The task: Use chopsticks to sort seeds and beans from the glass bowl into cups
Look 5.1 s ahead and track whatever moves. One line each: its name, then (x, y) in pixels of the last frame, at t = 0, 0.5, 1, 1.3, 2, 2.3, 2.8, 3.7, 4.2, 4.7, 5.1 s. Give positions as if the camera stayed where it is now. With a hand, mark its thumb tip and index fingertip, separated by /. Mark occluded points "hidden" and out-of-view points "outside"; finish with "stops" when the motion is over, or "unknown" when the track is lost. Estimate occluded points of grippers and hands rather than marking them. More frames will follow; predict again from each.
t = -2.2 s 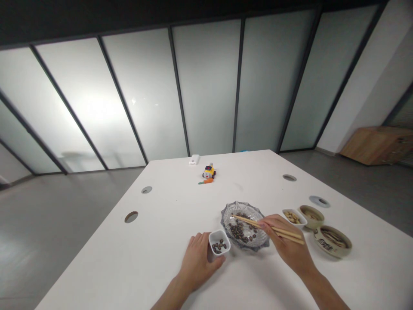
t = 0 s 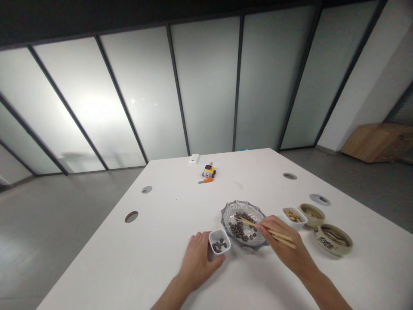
pair of wooden chopsticks: (266, 230) (267, 231) (268, 231) (270, 230) (270, 232) (272, 232) (276, 229) (269, 230) (270, 231) stops
right hand: (259, 226)/(257, 233) (260, 225)/(257, 231) (261, 226)/(260, 233) (262, 224)/(259, 229) (261, 224)/(259, 232) (260, 224)/(258, 234) (276, 218)/(266, 228) (259, 225)/(256, 231) (259, 225)/(260, 234) (261, 226)/(262, 235) (261, 227)/(262, 237)

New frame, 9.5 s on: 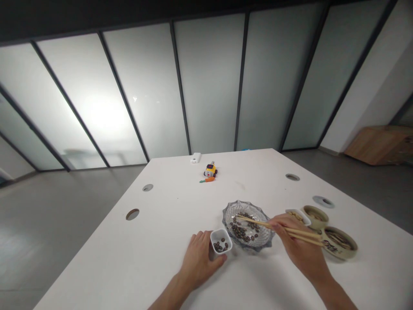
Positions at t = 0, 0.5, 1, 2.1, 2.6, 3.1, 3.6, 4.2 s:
pair of wooden chopsticks: (279, 228) (269, 232) (269, 233) (280, 234) (277, 236) (278, 240) (283, 236) (278, 233)
right hand: (271, 221)/(267, 228) (260, 226)/(259, 234) (260, 228)/(260, 236) (269, 225)/(268, 235) (263, 230)/(265, 241) (266, 231)/(256, 227) (273, 225)/(264, 221) (273, 225)/(262, 219)

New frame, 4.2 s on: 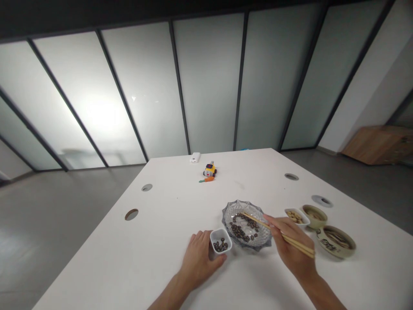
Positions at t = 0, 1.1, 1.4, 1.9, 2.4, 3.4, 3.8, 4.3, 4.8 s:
pair of wooden chopsticks: (278, 232) (268, 233) (268, 235) (266, 236) (265, 237) (267, 232) (270, 231) (268, 232) (279, 230)
right hand: (273, 225)/(262, 218) (263, 226)/(253, 222) (262, 229)/(251, 224) (259, 232)/(248, 225) (258, 232)/(246, 224) (259, 225)/(254, 217) (263, 224)/(257, 219) (262, 226)/(254, 222) (272, 218)/(265, 218)

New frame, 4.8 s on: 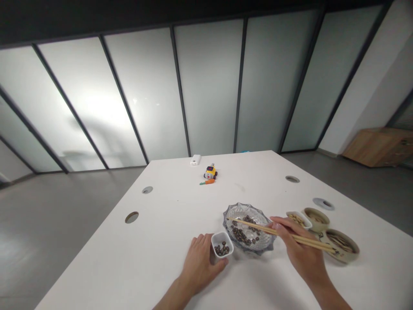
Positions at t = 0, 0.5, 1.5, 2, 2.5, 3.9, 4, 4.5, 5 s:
pair of wooden chopsticks: (281, 233) (285, 233) (276, 235) (270, 235) (284, 232) (270, 239) (270, 239) (282, 235) (280, 236)
right hand: (273, 221)/(267, 221) (276, 220)/(270, 219) (267, 226)/(260, 224) (264, 228)/(257, 226) (275, 221)/(269, 220) (262, 231)/(253, 229) (263, 232)/(253, 228) (273, 223)/(266, 222) (272, 223)/(265, 223)

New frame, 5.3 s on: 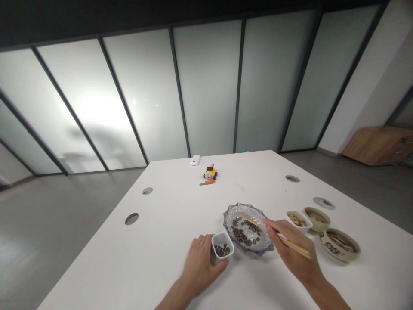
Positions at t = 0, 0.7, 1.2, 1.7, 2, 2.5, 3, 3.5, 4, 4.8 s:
pair of wooden chopsticks: (277, 236) (272, 241) (271, 241) (270, 241) (273, 239) (279, 237) (275, 237) (270, 237) (264, 238) (263, 242)
right hand: (268, 228)/(261, 225) (265, 233)/(255, 229) (263, 234)/(253, 230) (262, 234)/(252, 231) (266, 231)/(257, 228) (272, 224)/(265, 224) (267, 224)/(261, 225) (262, 227)/(256, 227) (258, 229)/(250, 228) (255, 235)/(251, 229)

